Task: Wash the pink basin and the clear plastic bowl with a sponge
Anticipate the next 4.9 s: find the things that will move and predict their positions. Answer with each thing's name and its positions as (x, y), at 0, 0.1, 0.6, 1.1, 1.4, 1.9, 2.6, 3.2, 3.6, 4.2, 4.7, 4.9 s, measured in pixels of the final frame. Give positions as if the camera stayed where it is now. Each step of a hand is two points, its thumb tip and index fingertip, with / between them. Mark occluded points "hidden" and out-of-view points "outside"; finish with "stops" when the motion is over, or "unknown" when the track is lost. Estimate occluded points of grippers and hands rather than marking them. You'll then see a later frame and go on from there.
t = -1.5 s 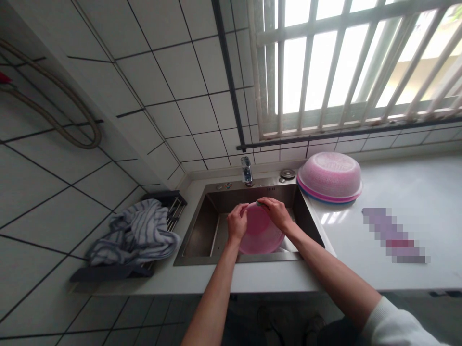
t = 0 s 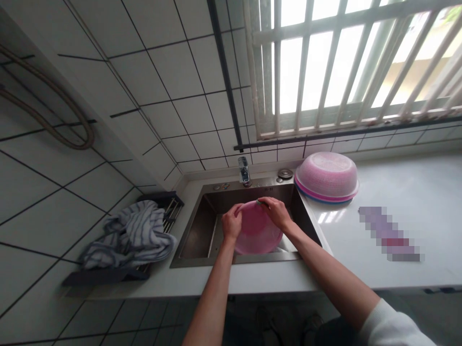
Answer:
small pink perforated basin: (258, 229) (256, 225) (258, 229) (257, 227) (258, 229) (257, 227) (258, 231) (257, 227) (257, 221) (246, 235) (255, 223) (256, 221)
green sponge cloth: (260, 204) (267, 202) (260, 203) (264, 201) (259, 205) (264, 203) (259, 207) (262, 202) (270, 200) (250, 218) (272, 196) (281, 187)
left hand: (241, 211)/(245, 205) (241, 210)/(243, 202) (243, 211)/(249, 204) (240, 210)/(244, 203) (243, 211)/(249, 205) (240, 210)/(244, 203) (245, 211)/(251, 206) (239, 209)/(243, 203) (236, 206)/(234, 206) (240, 206)/(241, 214) (244, 223)/(249, 216) (248, 221)/(254, 212)
right hand: (261, 205)/(256, 202) (266, 203)/(261, 199) (262, 205)/(256, 203) (263, 203)/(258, 200) (261, 206)/(255, 204) (264, 203)/(258, 200) (262, 207)/(256, 204) (262, 204)/(257, 201) (269, 200)/(266, 196) (249, 216)/(246, 217) unknown

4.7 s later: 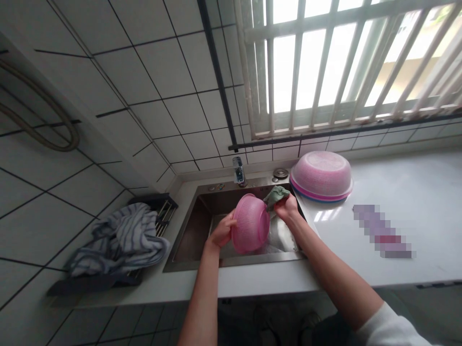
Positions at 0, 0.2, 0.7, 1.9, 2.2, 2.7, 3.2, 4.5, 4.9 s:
small pink perforated basin: (250, 224) (252, 222) (250, 225) (241, 220) (237, 221) (236, 221) (242, 219) hidden (252, 227)
green sponge cloth: (268, 196) (277, 186) (247, 212) (265, 236) (265, 236) (264, 235) (274, 222) hidden (249, 218)
left hand: (240, 224)/(245, 216) (243, 222)/(249, 213) (242, 212)/(244, 209) (237, 208)/(235, 209) (234, 210)/(232, 212) (235, 213)/(233, 215) (242, 212)/(239, 212) unknown

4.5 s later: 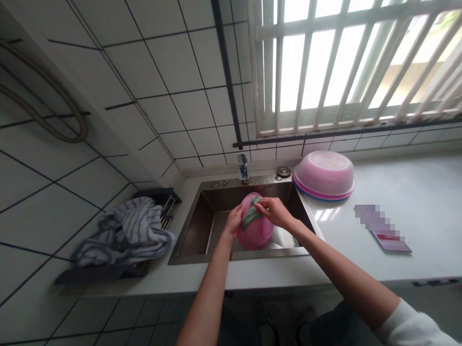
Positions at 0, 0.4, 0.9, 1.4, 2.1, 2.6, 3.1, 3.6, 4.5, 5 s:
green sponge cloth: hidden (253, 214) (267, 204) (257, 216) (253, 209) (251, 208) (253, 213) (250, 212) (251, 208) (248, 212)

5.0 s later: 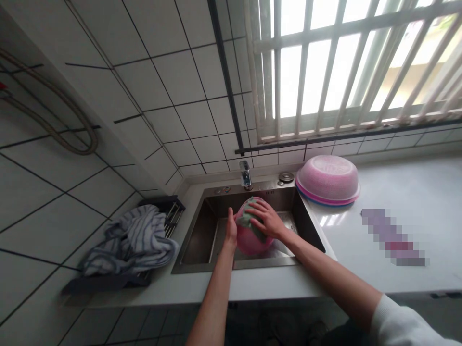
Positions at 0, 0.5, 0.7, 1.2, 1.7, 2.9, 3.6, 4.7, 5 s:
left hand: (232, 206)/(246, 211) (232, 206)/(247, 212) (233, 205)/(247, 211) (235, 206)/(246, 214) (243, 207)/(246, 218) (239, 208)/(241, 219) (239, 208)/(242, 219) (244, 209)/(248, 215) (245, 210)/(247, 215)

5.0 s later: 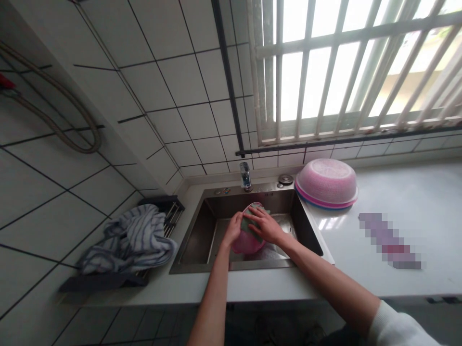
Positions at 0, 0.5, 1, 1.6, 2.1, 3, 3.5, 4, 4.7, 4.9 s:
green sponge cloth: (251, 222) (254, 218) (252, 220) (255, 213) (253, 217) (256, 214) (253, 214) (256, 223) (253, 219) (253, 219)
right hand: (250, 226)/(243, 214) (252, 220)/(247, 210) (252, 221)/(245, 211) (246, 231)/(237, 227) (250, 221)/(244, 212) (253, 217)/(248, 208) (252, 221)/(244, 213) (254, 219)/(250, 210) (250, 222)/(244, 214) (248, 228)/(240, 220)

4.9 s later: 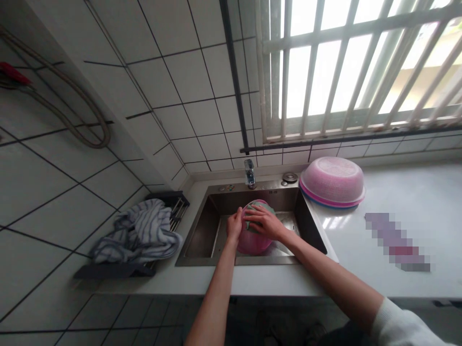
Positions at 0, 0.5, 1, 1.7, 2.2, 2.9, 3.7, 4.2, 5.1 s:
right hand: (252, 224)/(244, 217) (253, 220)/(245, 211) (253, 219)/(247, 208) (252, 218)/(248, 206) (253, 220)/(245, 212) (255, 216)/(249, 207) (250, 230)/(241, 222) (254, 221)/(245, 215) (255, 221)/(246, 215)

